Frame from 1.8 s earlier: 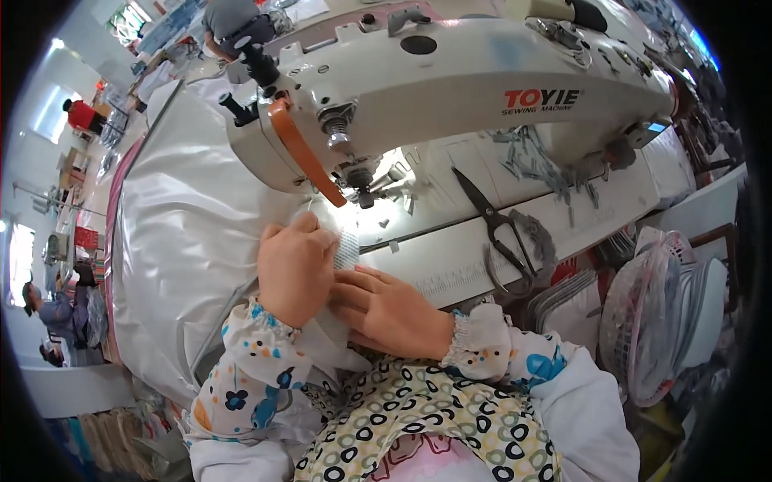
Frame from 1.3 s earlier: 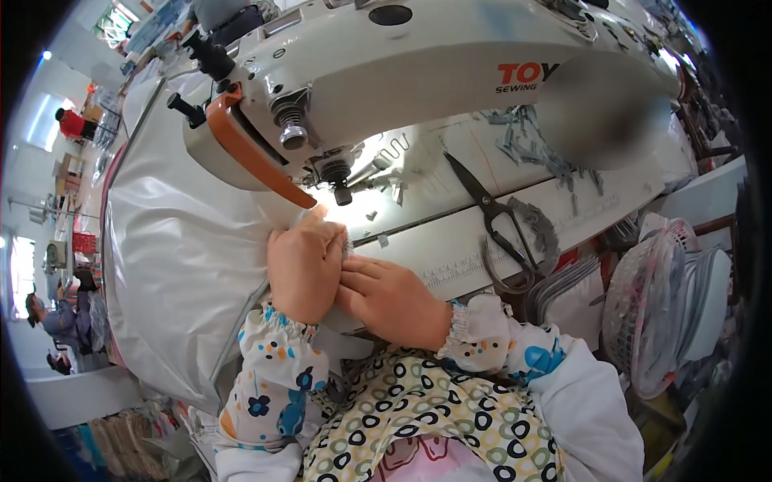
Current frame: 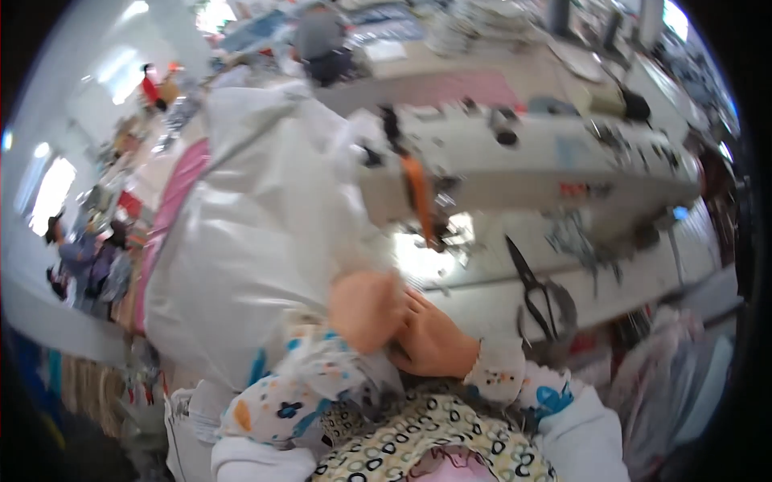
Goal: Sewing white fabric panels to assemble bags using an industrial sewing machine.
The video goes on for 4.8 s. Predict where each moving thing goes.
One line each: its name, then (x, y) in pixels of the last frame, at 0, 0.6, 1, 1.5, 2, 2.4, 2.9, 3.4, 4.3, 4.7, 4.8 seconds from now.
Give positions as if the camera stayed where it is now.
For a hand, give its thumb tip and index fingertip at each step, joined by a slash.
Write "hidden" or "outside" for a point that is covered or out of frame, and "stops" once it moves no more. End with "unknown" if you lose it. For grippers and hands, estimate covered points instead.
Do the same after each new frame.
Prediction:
white fabric bag with grey piping: (259, 229) (277, 249) (284, 246) (278, 227) (270, 252) (285, 255) (283, 248) (282, 248) (260, 222) (267, 232) (270, 229)
left hand: (396, 300)/(393, 290) (402, 301)/(408, 290) (406, 279)/(406, 274) (364, 235)/(371, 219) (404, 305)/(404, 291) (401, 292)/(408, 267) (397, 283)/(409, 271) (397, 275)/(402, 268) (375, 284)/(386, 273) (385, 285)/(399, 272) (388, 281)/(406, 265)
right hand: (392, 348)/(377, 315) (400, 355)/(388, 336) (412, 325)/(405, 313) (388, 308)/(388, 296) (373, 315)/(367, 302) (400, 321)/(395, 305) (391, 325)/(386, 315) (409, 310)/(406, 303) (402, 300)/(403, 294) (415, 290)/(425, 285) (419, 288)/(428, 281)

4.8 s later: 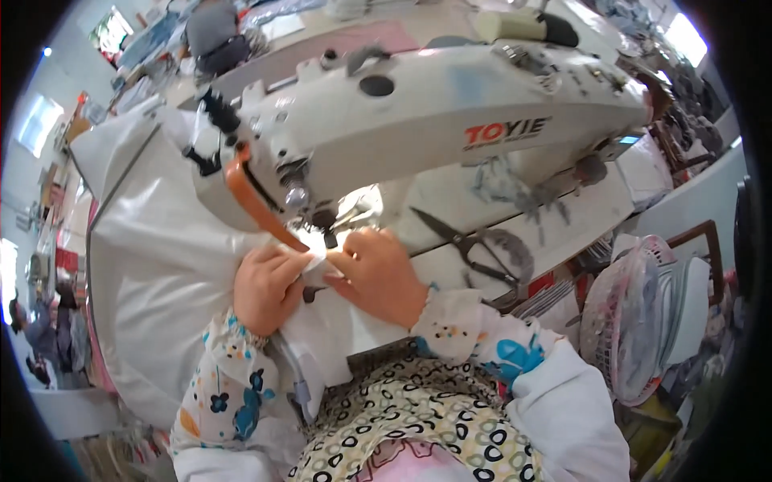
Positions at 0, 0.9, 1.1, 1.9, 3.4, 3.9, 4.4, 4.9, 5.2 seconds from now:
white fabric bag with grey piping: (163, 265) (164, 272) (167, 268) (164, 271) (164, 266) (159, 263) (154, 262) (157, 246) (145, 260)
left hand: (297, 281)/(310, 260) (292, 279)/(304, 267) (293, 279)/(306, 267) (302, 280)/(313, 271) (292, 269)/(297, 263) (294, 259)/(297, 255) (289, 249)/(289, 248) (289, 250)/(287, 250) (273, 237)/(273, 225)
right hand: (332, 280)/(338, 270) (329, 265)/(340, 266) (329, 259)/(343, 257) (341, 264)/(332, 260) (345, 264)/(342, 256) (350, 222)/(353, 205) (347, 209)/(345, 209) (371, 251)/(371, 235) (476, 280)/(480, 261)

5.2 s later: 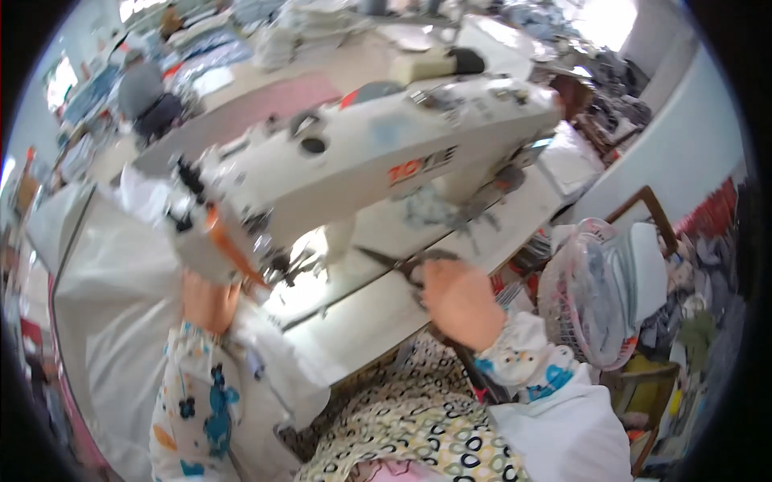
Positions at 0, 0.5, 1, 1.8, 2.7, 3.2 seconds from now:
white fabric bag with grey piping: (121, 307) (129, 302) (125, 304) (93, 402) hidden hidden
black scissors with wrapped handle: (408, 268) (348, 347) (300, 321) (410, 273) stops
white mesh fabric panel: hidden hidden hidden outside (216, 421) (158, 392)
left hand: (240, 280)/(239, 268) (249, 277)/(246, 273) (246, 284)/(243, 276) (78, 446)/(77, 440) (30, 201)/(29, 189) (76, 404)/(34, 343)
right hand: (432, 292)/(432, 274) (346, 362)/(367, 362) (294, 308)/(307, 352) (189, 353)/(144, 323) (187, 386)/(176, 379) (158, 387)/(149, 383)

